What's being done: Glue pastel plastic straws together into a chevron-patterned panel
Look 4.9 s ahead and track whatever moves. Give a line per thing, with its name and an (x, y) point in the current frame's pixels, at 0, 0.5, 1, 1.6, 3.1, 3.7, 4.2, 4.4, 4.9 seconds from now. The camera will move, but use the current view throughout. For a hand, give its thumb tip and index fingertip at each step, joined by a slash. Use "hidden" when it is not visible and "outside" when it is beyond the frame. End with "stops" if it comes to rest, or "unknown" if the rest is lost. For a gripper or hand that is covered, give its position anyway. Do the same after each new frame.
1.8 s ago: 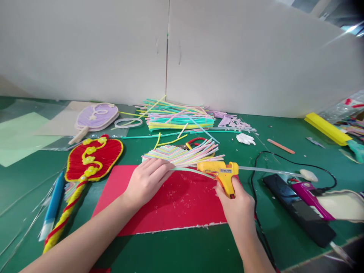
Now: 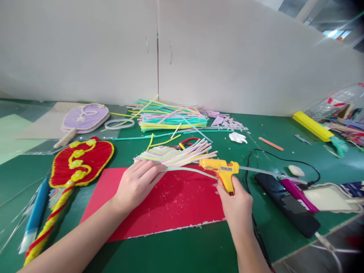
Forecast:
yellow hot glue gun: (223, 169) (225, 169) (226, 169) (234, 152) stops
pastel chevron straw panel: (168, 155) (168, 155) (168, 155) (170, 164) stops
pale green straw: (189, 169) (190, 169) (190, 170) (196, 178) (192, 176) stops
left hand: (162, 172)/(165, 171) (162, 172)/(165, 171) (162, 173)/(165, 171) (169, 193)/(169, 188) (174, 185)/(174, 186) stops
right hand: (219, 180)/(222, 177) (222, 179)/(225, 177) (222, 180)/(227, 178) (229, 157)/(234, 159) (198, 172)/(197, 173) (199, 171)/(194, 170) stops

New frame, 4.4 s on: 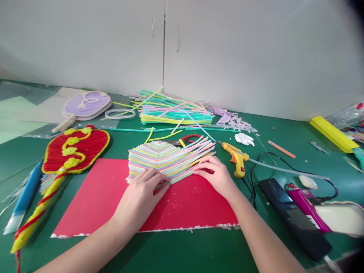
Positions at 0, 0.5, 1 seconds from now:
right hand: (195, 170)/(193, 170) (195, 168)/(194, 170) (191, 168)/(185, 174)

